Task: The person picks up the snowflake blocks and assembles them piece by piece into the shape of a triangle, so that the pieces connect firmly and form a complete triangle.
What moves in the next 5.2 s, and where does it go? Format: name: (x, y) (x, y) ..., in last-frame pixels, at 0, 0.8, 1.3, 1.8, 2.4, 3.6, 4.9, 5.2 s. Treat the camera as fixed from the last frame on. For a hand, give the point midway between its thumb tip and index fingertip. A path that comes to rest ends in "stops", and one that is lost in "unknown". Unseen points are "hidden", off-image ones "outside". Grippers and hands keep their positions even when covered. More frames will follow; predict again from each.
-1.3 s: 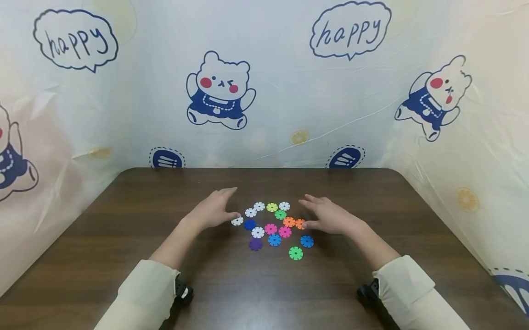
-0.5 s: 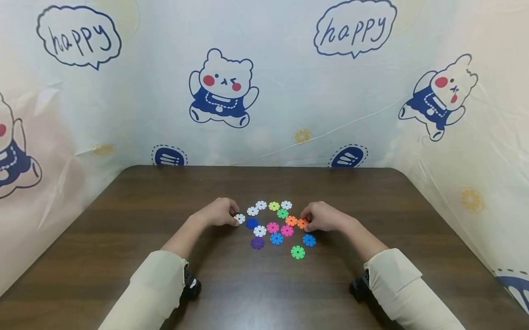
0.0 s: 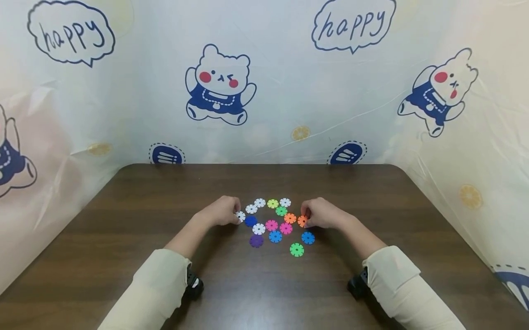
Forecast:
white snowflake block: (241, 216) (252, 206) (267, 204) (268, 203) (269, 204) (264, 198) stops
orange snowflake block: (303, 221) (292, 206) (282, 203) (280, 204) (278, 206) (273, 198) stops
left hand: (231, 218) (243, 207) (258, 206) (261, 207) (260, 209) (254, 203) stops
right hand: (296, 223) (286, 206) (276, 203) (274, 203) (272, 203) (276, 193) (279, 204) (282, 201)

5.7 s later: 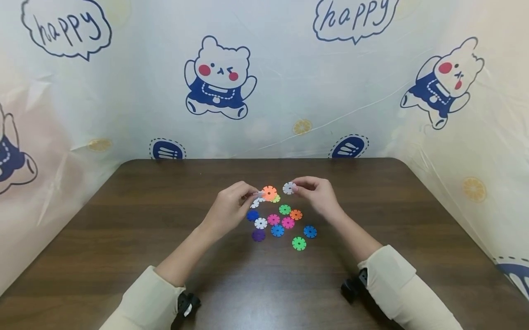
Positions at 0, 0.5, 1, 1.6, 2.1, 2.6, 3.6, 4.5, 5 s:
white snowflake block: (289, 188) (289, 194) (287, 195) (285, 196) (278, 187) (275, 183) (274, 186) (280, 192) (278, 191)
orange snowflake block: (296, 214) (296, 214) (296, 214) (296, 214) (296, 214) (295, 215) (298, 210) (293, 188) (288, 190)
right hand: (285, 186) (287, 192) (284, 194) (281, 194) (288, 205) (288, 215) (291, 207) (287, 184) (283, 186)

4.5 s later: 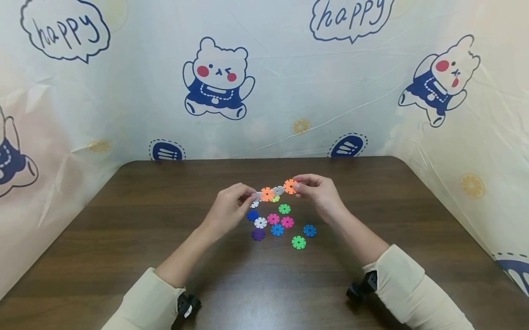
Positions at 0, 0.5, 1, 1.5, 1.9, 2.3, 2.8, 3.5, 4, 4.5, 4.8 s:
white snowflake block: (257, 196) (257, 196) (254, 194) (251, 192) (245, 186) (243, 183) (244, 184) (246, 189) (253, 197) (258, 199) (258, 200)
orange snowflake block: (267, 194) (266, 194) (263, 194) (260, 190) (255, 183) (253, 181) (254, 182) (256, 187) (263, 196) (268, 199) (268, 201)
white snowflake block: (279, 191) (277, 190) (274, 192) (271, 188) (265, 179) (264, 177) (264, 178) (267, 184) (274, 195) (278, 198) (278, 199)
orange snowflake block: (291, 186) (286, 188) (283, 191) (281, 187) (275, 177) (273, 176) (275, 176) (277, 182) (284, 195) (289, 198) (289, 200)
blue snowflake block: (309, 231) (309, 231) (309, 231) (309, 231) (309, 231) (308, 230) (309, 231) (307, 222) (308, 197) (304, 197) (301, 198)
left hand: (249, 199) (249, 199) (246, 198) (242, 193) (236, 187) (234, 185) (235, 186) (238, 190) (245, 199) (249, 202) (249, 202)
right hand: (286, 183) (282, 186) (279, 187) (288, 199) (301, 222) (302, 231) (302, 232) (302, 220) (305, 196) (301, 196) (298, 198)

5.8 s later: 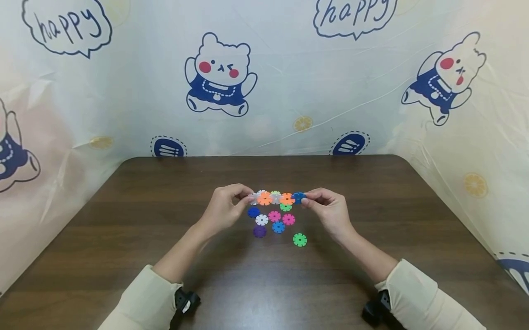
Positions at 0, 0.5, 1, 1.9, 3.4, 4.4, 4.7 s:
white snowflake block: (255, 198) (252, 195) (253, 191) (253, 163) (257, 149) (259, 151) (260, 151)
orange snowflake block: (264, 198) (263, 195) (263, 191) (264, 169) (257, 158) stops
white snowflake block: (276, 198) (274, 195) (274, 192) (274, 173) (257, 167) stops
orange snowflake block: (287, 199) (285, 196) (285, 193) (283, 179) (257, 178) stops
blue snowflake block: (298, 198) (296, 196) (296, 192) (293, 184) (258, 188) stops
green snowflake block: (299, 239) (299, 239) (299, 239) (299, 239) (299, 239) (302, 241) (297, 227)
left hand: (247, 199) (244, 194) (244, 191) (253, 185) (247, 184) stops
right hand: (296, 199) (293, 197) (294, 191) (289, 186) (287, 225) (293, 239) (292, 226)

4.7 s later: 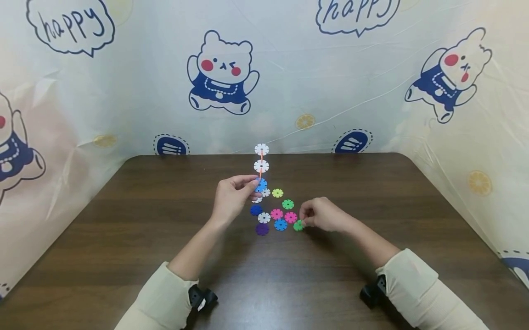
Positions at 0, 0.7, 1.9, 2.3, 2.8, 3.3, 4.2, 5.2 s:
orange snowflake block: (262, 158) (271, 163) (270, 164) (263, 161) (253, 155) (253, 156) (259, 163) (260, 163)
white snowflake block: (261, 166) (271, 172) (269, 173) (263, 169) (254, 162) (253, 163) (259, 171) (260, 171)
orange snowflake block: (260, 176) (271, 181) (270, 182) (263, 179) (254, 172) (253, 172) (259, 179) (261, 180)
blue snowflake block: (261, 185) (271, 191) (272, 192) (264, 189) (257, 182) (256, 182) (261, 188) (262, 189)
green snowflake block: (299, 225) (288, 193) (280, 192) (275, 189) (267, 180) (266, 181) (271, 187) (272, 188)
pink snowflake block: (291, 217) (291, 217) (291, 217) (291, 217) (291, 217) (290, 217) (283, 196) (283, 191)
left hand: (251, 180) (262, 186) (262, 188) (255, 184) (246, 177) (245, 177) (251, 184) (252, 185)
right hand: (294, 224) (285, 194) (277, 194) (277, 199) (280, 214) (283, 218) (280, 195) (278, 190)

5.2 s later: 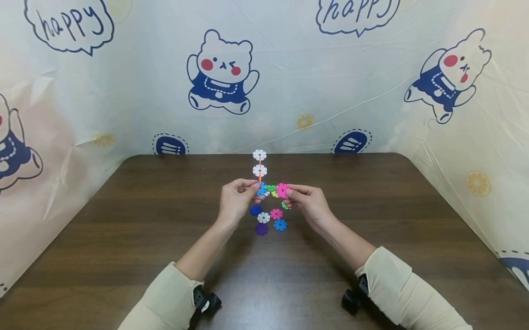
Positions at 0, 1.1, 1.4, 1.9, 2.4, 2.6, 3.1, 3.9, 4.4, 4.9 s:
white snowflake block: (260, 171) (253, 168) (252, 166) (253, 165) (252, 166) (252, 166) (252, 168) (260, 173) (256, 173) (249, 167)
orange snowflake block: (260, 180) (254, 176) (252, 175) (253, 175) (252, 175) (252, 175) (252, 177) (260, 182) (256, 181) (249, 175)
blue snowflake block: (262, 189) (255, 185) (253, 184) (255, 184) (253, 184) (254, 184) (253, 185) (260, 191) (257, 189) (251, 185)
green snowflake block: (272, 188) (264, 185) (262, 183) (264, 183) (263, 183) (262, 183) (262, 184) (269, 191) (266, 188) (260, 184)
pink snowflake block: (283, 191) (274, 186) (273, 184) (275, 184) (273, 183) (273, 184) (273, 185) (279, 192) (276, 190) (270, 185)
green snowflake block: (287, 205) (287, 205) (287, 205) (287, 204) (287, 204) (288, 204) (294, 191) (290, 192) (287, 190) (282, 185)
left hand: (251, 185) (244, 181) (242, 179) (244, 179) (242, 178) (242, 179) (243, 180) (249, 186) (246, 185) (239, 179)
right hand: (278, 190) (276, 188) (278, 194) (280, 202) (281, 204) (283, 202) (291, 189) (287, 192) (283, 192) (280, 191)

